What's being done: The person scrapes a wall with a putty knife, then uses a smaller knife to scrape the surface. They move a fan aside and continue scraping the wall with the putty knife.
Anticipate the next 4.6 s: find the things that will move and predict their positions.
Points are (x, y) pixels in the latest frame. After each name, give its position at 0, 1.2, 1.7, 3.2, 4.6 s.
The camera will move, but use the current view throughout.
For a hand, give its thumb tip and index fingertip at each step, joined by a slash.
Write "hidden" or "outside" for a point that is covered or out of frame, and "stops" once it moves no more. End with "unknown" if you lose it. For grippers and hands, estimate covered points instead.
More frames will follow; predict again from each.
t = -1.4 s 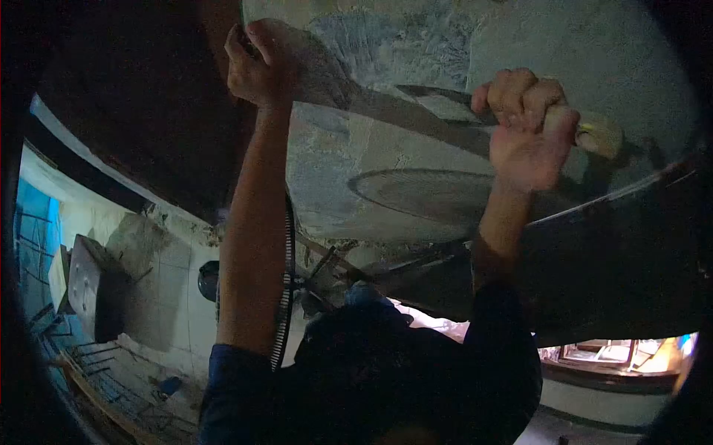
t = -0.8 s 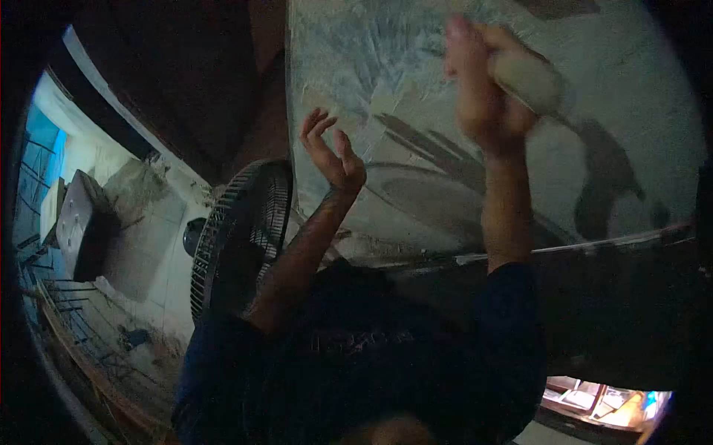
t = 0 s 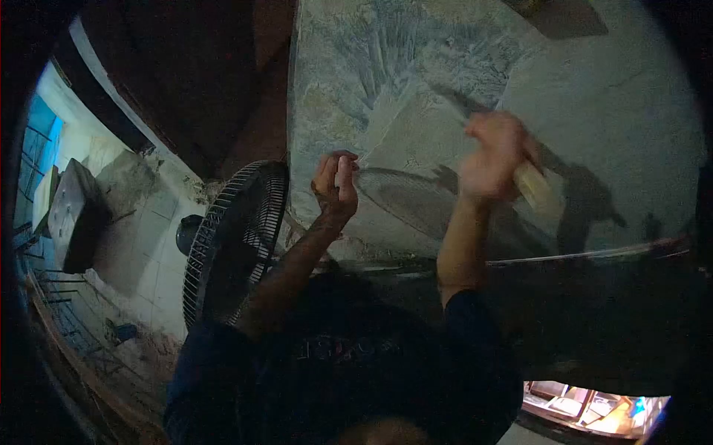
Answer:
putty knife with wooden handle: (479, 125) (492, 148) (464, 135) (362, 208) (375, 374)
left hand: (343, 159)/(351, 159) (344, 166)/(353, 169) (345, 166)/(353, 169) (363, 221)/(353, 227) (330, 354)/(339, 338)
right hand: (504, 138)/(489, 127) (529, 157)/(495, 159) (471, 140)/(463, 144) (363, 234)/(347, 252) (359, 387)/(361, 395)

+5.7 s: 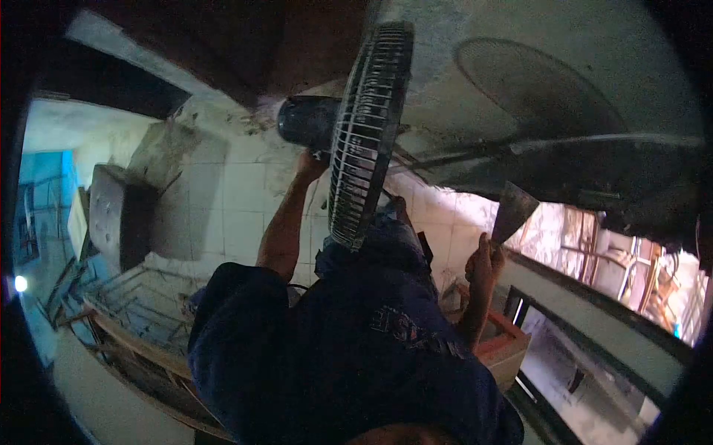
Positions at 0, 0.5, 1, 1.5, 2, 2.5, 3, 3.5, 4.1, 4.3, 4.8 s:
putty knife with wooden handle: (505, 225) (493, 235) (484, 226) (482, 216) (482, 222) (481, 211) (485, 204) (491, 215) (505, 201) (492, 201) (501, 206)
black pedestal fan: (359, 136) (346, 133) (275, 133) (258, 129) (248, 124) stops
left hand: (331, 156)/(320, 145) (312, 149)/(313, 154) (279, 145)/(279, 150) (254, 145)/(255, 149) (283, 140)/(282, 144) (261, 135)/(260, 137) (229, 149)/(227, 149) (223, 185)/(220, 182) (299, 237)/(308, 231) (404, 212)/(402, 202) (502, 209)/(486, 223)
right hand: (486, 235)/(482, 255) (473, 243)/(468, 255) (466, 234)/(461, 250) (467, 227)/(464, 239) (466, 231)/(464, 246) (468, 225)/(466, 239) (476, 222)/(473, 230) (480, 231)/(477, 235) (496, 219)/(493, 220) (490, 231)/(488, 221) (493, 243)/(488, 242)

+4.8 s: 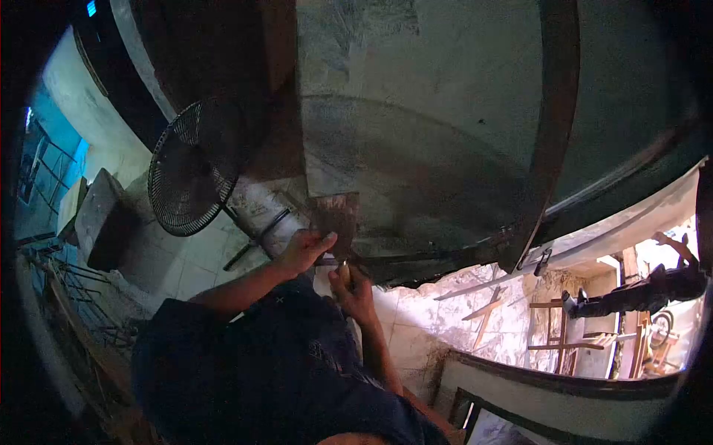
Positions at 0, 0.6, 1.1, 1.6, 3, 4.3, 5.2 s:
putty knife with wooden handle: (340, 237) (330, 189) (321, 136) (334, 133) (342, 160) (383, 58) (379, 35)
left hand: (332, 234)/(324, 252) (328, 198)/(322, 213) (316, 144)/(308, 162) (327, 131)/(313, 150) (329, 162)/(341, 175) (308, 59)/(294, 47) (310, 43)/(296, 40)
right hand: (333, 273)/(336, 278) (335, 229)/(337, 238) (316, 173)/(319, 180) (315, 170)/(318, 177) (343, 190)/(345, 197) (367, 68)/(364, 72) (371, 41)/(350, 44)

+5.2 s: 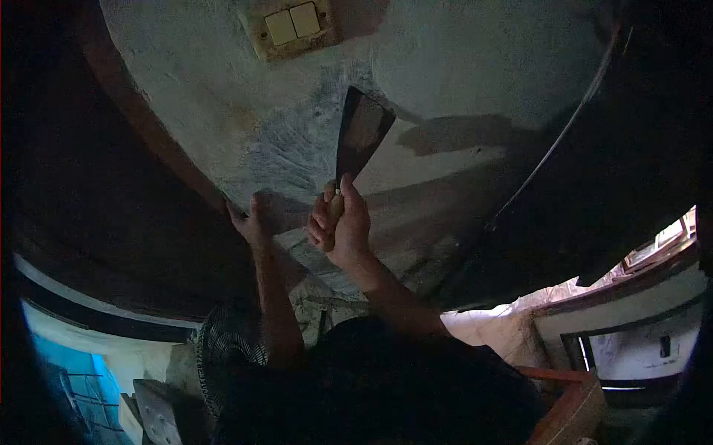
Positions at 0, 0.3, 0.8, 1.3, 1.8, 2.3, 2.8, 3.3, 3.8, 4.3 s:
putty knife with wooden handle: (352, 159) (352, 154) (350, 155) (363, 149) (335, 163) (358, 141) (357, 152) (366, 158) (400, 155) (377, 188)
left hand: (252, 196)/(230, 194) (253, 194)/(231, 192) (253, 197)/(232, 196) (253, 195)/(231, 195) (254, 196)/(232, 193) (254, 197)/(232, 195) (251, 198)/(229, 198) (253, 195)/(229, 198) (251, 198)/(234, 196) (288, 225)/(276, 212)
right hand: (350, 175)/(326, 198) (350, 166)/(324, 188) (351, 167)/(325, 196) (366, 159)/(336, 175) (350, 160)/(329, 192) (370, 140)/(344, 164) (375, 147)/(348, 178) (375, 154)/(353, 186) (403, 155)/(382, 184) (385, 188)/(368, 202)

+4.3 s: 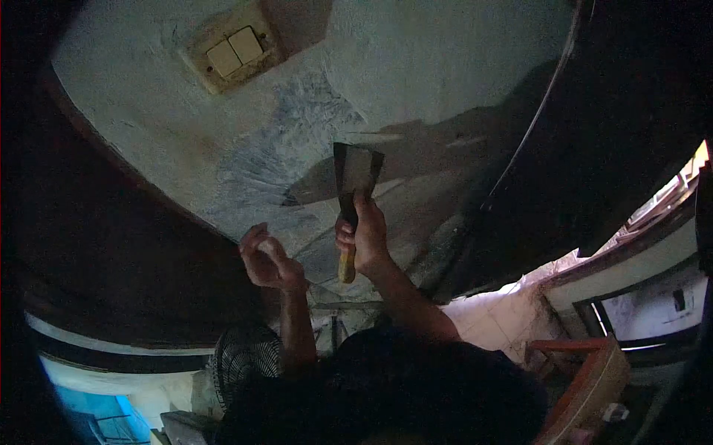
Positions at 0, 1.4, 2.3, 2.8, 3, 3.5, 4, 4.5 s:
putty knife with wooden handle: (354, 191) (299, 150) (306, 124) (311, 120) (330, 140) (336, 133) (331, 126) (328, 121)
left hand: (271, 243)/(258, 232) (220, 212)/(203, 197) (221, 212)/(202, 196) (226, 214)/(203, 201) (228, 217)/(200, 204) (224, 214)/(202, 200) (222, 212)/(201, 198) (223, 202)/(200, 191)
right hand: (362, 190)/(348, 207) (294, 161)/(312, 155) (302, 147)/(325, 149) (311, 138)/(335, 137) (322, 144)/(345, 152) (331, 136)/(349, 135) (329, 131)/(345, 124) (324, 119)/(344, 126)

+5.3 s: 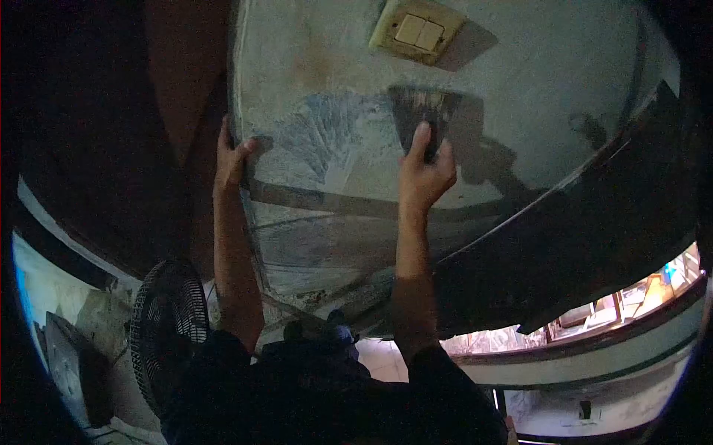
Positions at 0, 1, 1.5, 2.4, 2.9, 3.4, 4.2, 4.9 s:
putty knife with wooden handle: (422, 126) (421, 121) (420, 115) (424, 98) (414, 98) (391, 106) (371, 115) (369, 119)
left hand: (256, 140)/(225, 117) (262, 134)/(233, 112) (263, 131)/(236, 107) (262, 126)/(239, 103) (262, 124)/(239, 101) (254, 120)/(232, 101) (258, 118)/(234, 100) (264, 129)/(239, 108)
right hand: (421, 133)/(420, 143) (423, 121)/(428, 131) (420, 118)/(422, 129) (422, 107)/(421, 121) (414, 110)/(414, 123) (391, 112)/(394, 124) (370, 114)/(377, 126) (363, 124)/(368, 139)

